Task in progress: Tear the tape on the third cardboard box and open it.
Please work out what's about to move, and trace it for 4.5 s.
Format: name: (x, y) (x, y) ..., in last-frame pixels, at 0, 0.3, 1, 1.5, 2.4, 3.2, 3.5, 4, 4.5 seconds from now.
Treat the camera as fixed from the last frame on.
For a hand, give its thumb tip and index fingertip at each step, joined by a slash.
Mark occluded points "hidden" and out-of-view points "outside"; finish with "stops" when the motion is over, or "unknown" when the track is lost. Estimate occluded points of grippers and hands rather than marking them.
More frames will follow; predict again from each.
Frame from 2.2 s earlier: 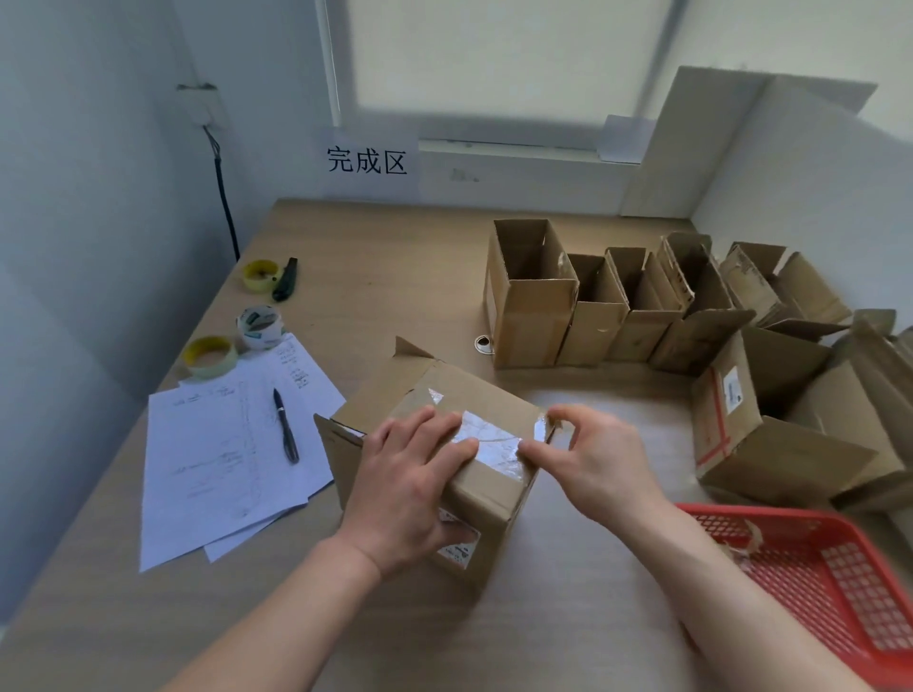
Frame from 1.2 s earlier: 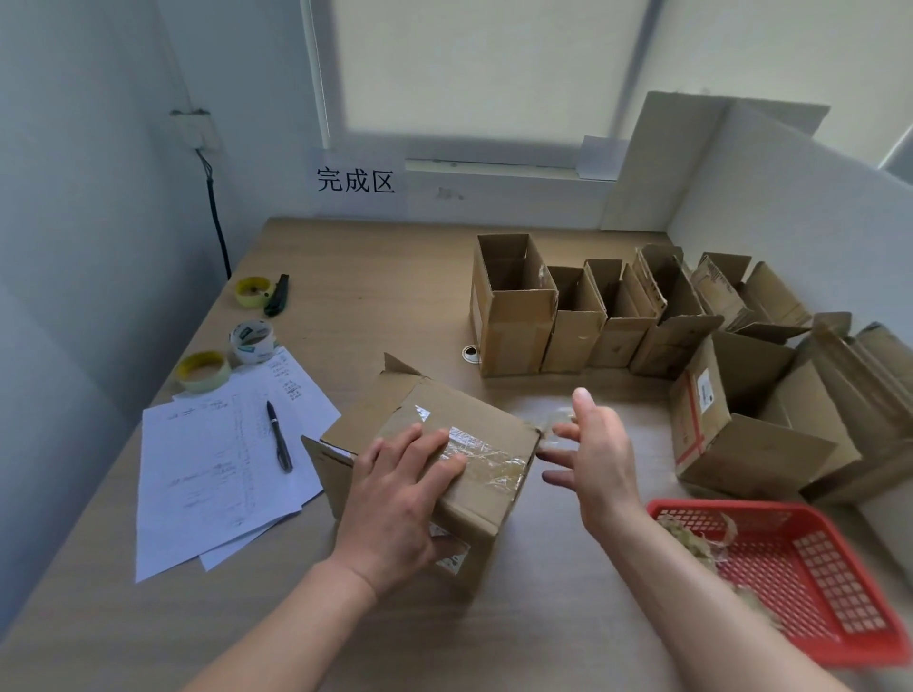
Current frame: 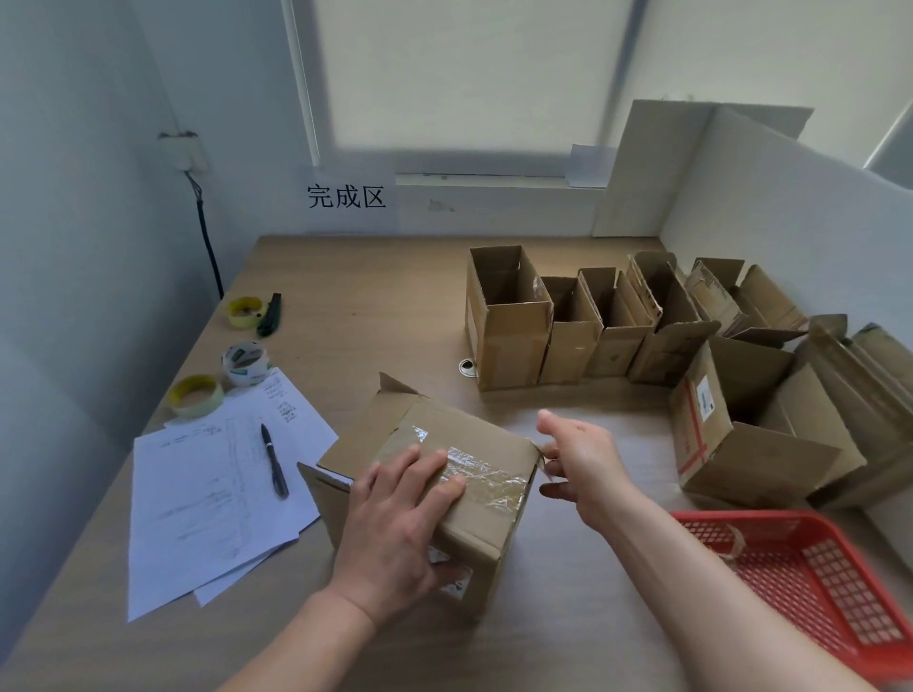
taped cardboard box with white label: (434, 489) (434, 487) (437, 482) (447, 490) (446, 497) (443, 500) (442, 500) (446, 509) (448, 508)
strip of packing tape: (492, 482) (491, 479) (491, 468) (497, 479) (493, 486) (491, 493) (492, 494) (486, 499) (493, 503)
left hand: (465, 584)/(458, 487) (464, 582)/(456, 483) (463, 565)/(456, 467) (455, 535)/(460, 457) (469, 564)/(460, 479) (470, 575)/(458, 482) (471, 578)/(457, 482) (458, 586)/(457, 491) (460, 582)/(459, 490)
right hand: (541, 408)/(534, 428) (562, 428)/(555, 440) (549, 490)/(528, 481) (521, 491)/(551, 522) (522, 491)/(522, 505) (523, 505)/(520, 501) (533, 493)/(538, 506) (515, 509)/(537, 530) (515, 520)/(533, 522)

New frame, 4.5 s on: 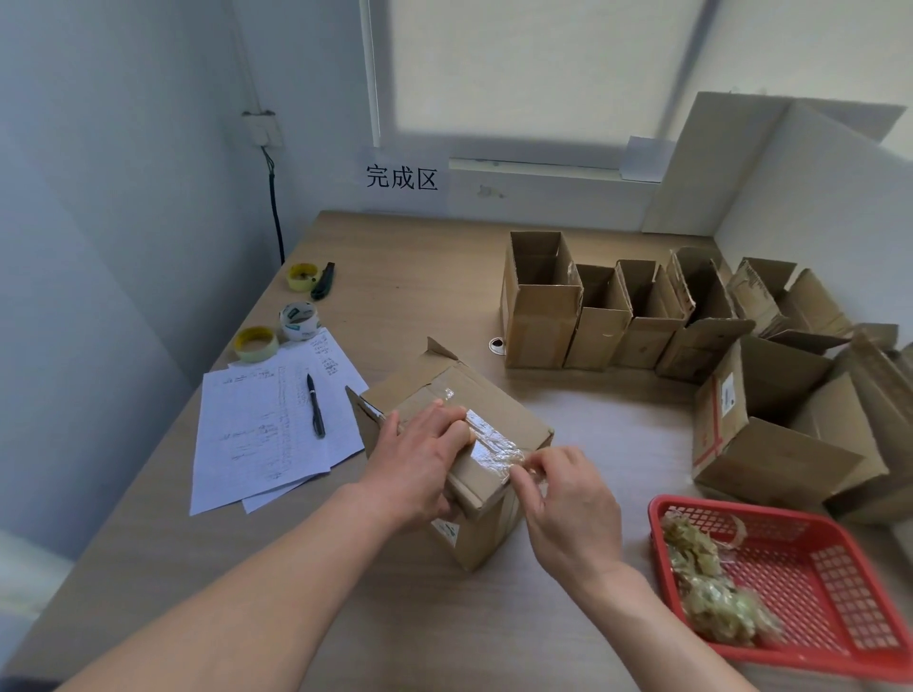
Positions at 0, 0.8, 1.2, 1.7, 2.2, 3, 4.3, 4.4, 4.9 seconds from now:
strip of packing tape: (496, 448) (518, 446) (515, 446) (512, 443) (520, 449) (520, 448) (521, 457) (518, 457) (514, 451)
left hand: (461, 513)/(469, 437) (498, 522)/(490, 446) (492, 541)/(481, 461) (493, 541)/(479, 462) (498, 523)/(486, 450) (500, 523)/(488, 449) (493, 552)/(483, 470) (492, 553)/(482, 471) (483, 554)/(479, 467)
right hand: (514, 465)/(531, 469) (552, 438)/(549, 421) (542, 449)/(542, 424) (539, 459)/(539, 425) (543, 453)/(546, 448) (545, 445)/(547, 448) (544, 450)/(552, 459) (540, 455)/(549, 465) (529, 454)/(553, 436)

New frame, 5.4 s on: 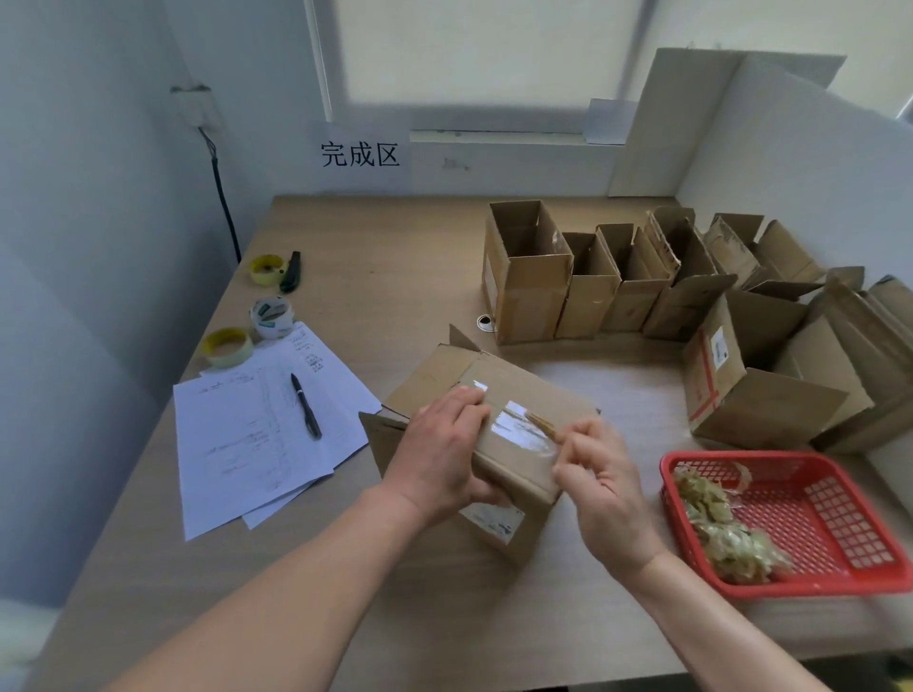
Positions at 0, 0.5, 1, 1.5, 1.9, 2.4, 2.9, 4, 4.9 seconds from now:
taped cardboard box with white label: (482, 438) (489, 440) (490, 442) (487, 442) (488, 440) (487, 438) (486, 440) (493, 432) (501, 432)
strip of packing tape: (529, 429) (520, 426) (521, 427) (517, 426) (518, 425) (513, 426) (517, 436) (585, 446) (644, 453)
left hand: (506, 503)/(484, 408) (514, 507)/(490, 417) (517, 506)/(494, 416) (515, 508)/(490, 420) (516, 505)/(494, 416) (507, 522)/(487, 431) (508, 509)/(490, 418) (515, 496)/(495, 406) (522, 483)/(504, 401)
right hand: (551, 464)/(558, 483) (539, 410)/(541, 417) (542, 415)/(546, 420) (538, 416)/(532, 424) (531, 425)/(536, 425) (527, 409)/(538, 425) (519, 434)/(534, 447) (652, 425)/(633, 401) (677, 445)/(658, 449)

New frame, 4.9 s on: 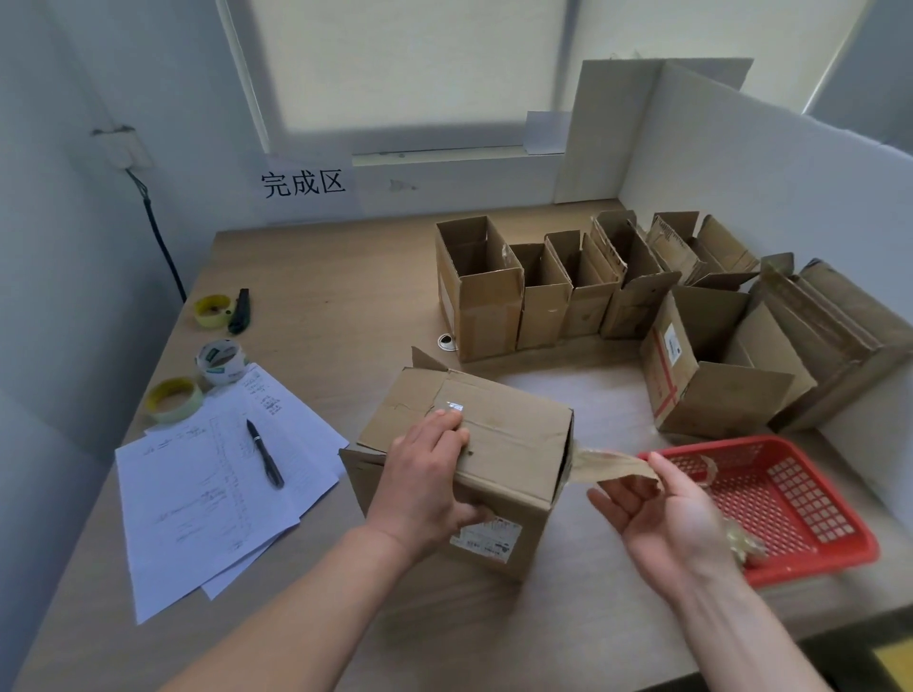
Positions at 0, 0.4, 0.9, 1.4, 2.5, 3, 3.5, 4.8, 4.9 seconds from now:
strip of packing tape: (609, 467) (589, 465) (575, 462) (573, 478) (544, 516) (536, 521) (548, 512) (543, 535) (538, 529)
left hand: (493, 513)/(467, 428) (524, 525)/(473, 437) (566, 502)/(511, 435) (541, 486)/(512, 418) (538, 488)/(512, 407) (528, 506)/(510, 412) (511, 511)/(508, 411) (502, 510)/(509, 414) (502, 508)/(508, 414)
right hand: (640, 454)/(621, 461) (582, 459)/(601, 441) (556, 457)/(548, 445) (576, 463)/(593, 473) (534, 494)/(553, 481) (548, 518)/(546, 520) (532, 501)/(542, 491) (524, 543)/(546, 541) (520, 538)/(541, 520)

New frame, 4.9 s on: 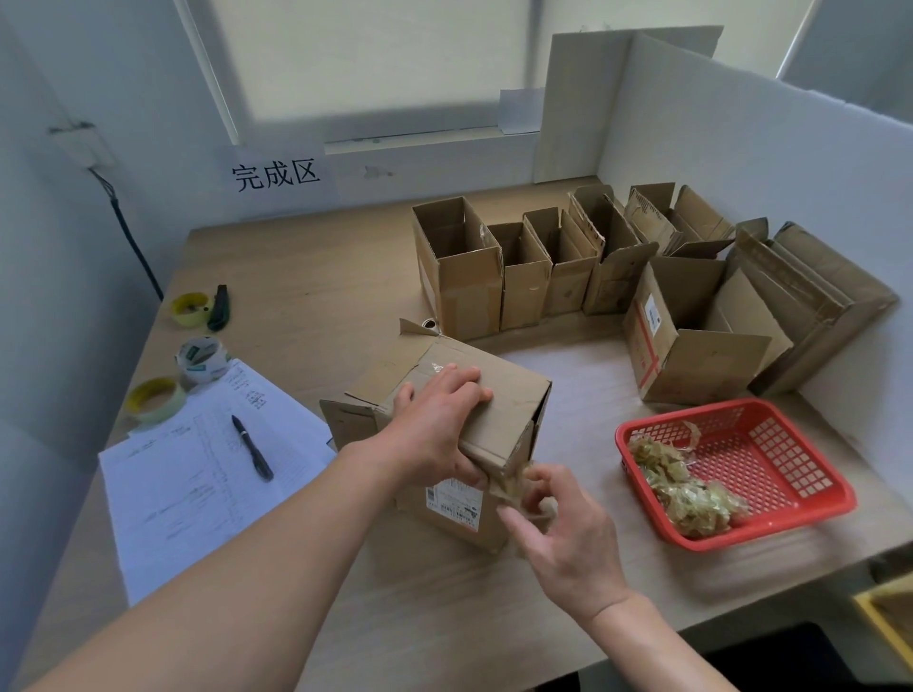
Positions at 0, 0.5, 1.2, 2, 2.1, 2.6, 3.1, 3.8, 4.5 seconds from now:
taped cardboard box with white label: (447, 431) (448, 433) (449, 432) (429, 475) (425, 474) (422, 477) (417, 475) (441, 471) (448, 477)
strip of packing tape: (522, 498) (546, 501) (523, 496) (450, 475) (446, 467) (464, 445) (447, 433) (478, 419) (515, 403)
left hand: (487, 482)/(490, 390) (488, 484)/(489, 391) (488, 490)/(487, 393) (397, 537)/(352, 436) (392, 535)/(349, 438) (395, 541)/(351, 445) (378, 481)/(353, 453) (356, 437)/(349, 450) (360, 443)/(354, 449)
right hand: (505, 509)/(524, 489) (554, 490)/(552, 496) (529, 469)/(533, 479) (442, 434)/(455, 438) (446, 432)/(458, 426) (470, 392)/(475, 402) (423, 404)/(464, 388) (465, 383)/(500, 411) (479, 423)/(522, 411)

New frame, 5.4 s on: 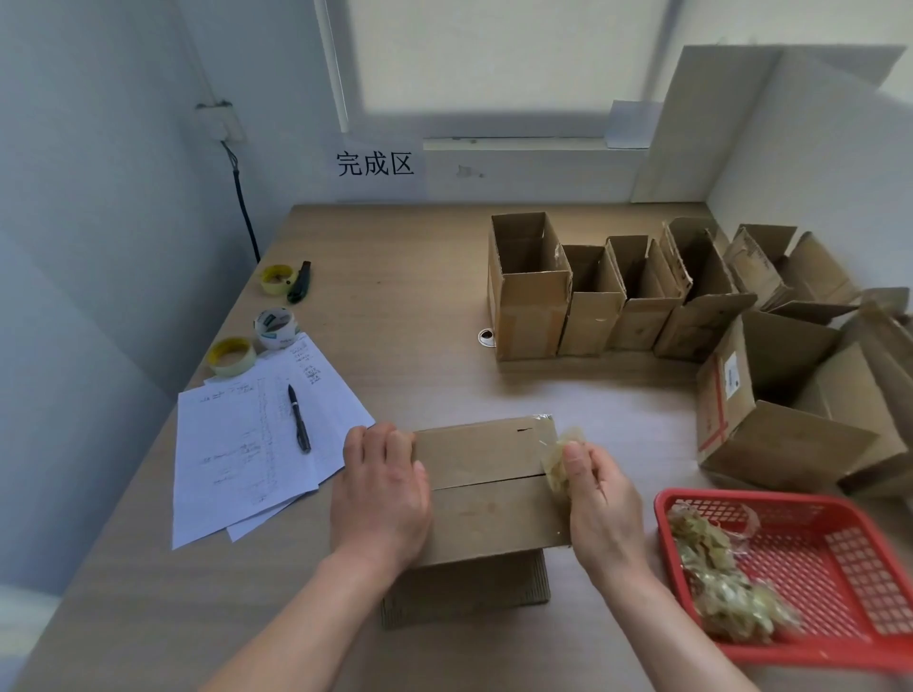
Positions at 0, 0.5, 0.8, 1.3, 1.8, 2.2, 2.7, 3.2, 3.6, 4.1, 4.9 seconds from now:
taped cardboard box with white label: (468, 511) (461, 566) (460, 565) (463, 564) (461, 569) stops
strip of packing tape: (564, 461) (553, 498) (543, 496) (558, 507) (573, 522) (555, 514) (582, 513) (589, 536) (585, 548) (567, 540) (572, 518)
left hand: (417, 465)/(407, 452) (420, 504)/(403, 492) stops
right hand: (569, 445)/(554, 464) (543, 486)/(558, 488) (528, 485)/(548, 507) (576, 493)/(572, 538) (603, 497)/(580, 511) (527, 535)/(564, 554) (574, 539)/(577, 577) (620, 549)/(579, 541) (620, 585)/(582, 572) (580, 544)/(590, 588) (577, 530)/(565, 571)

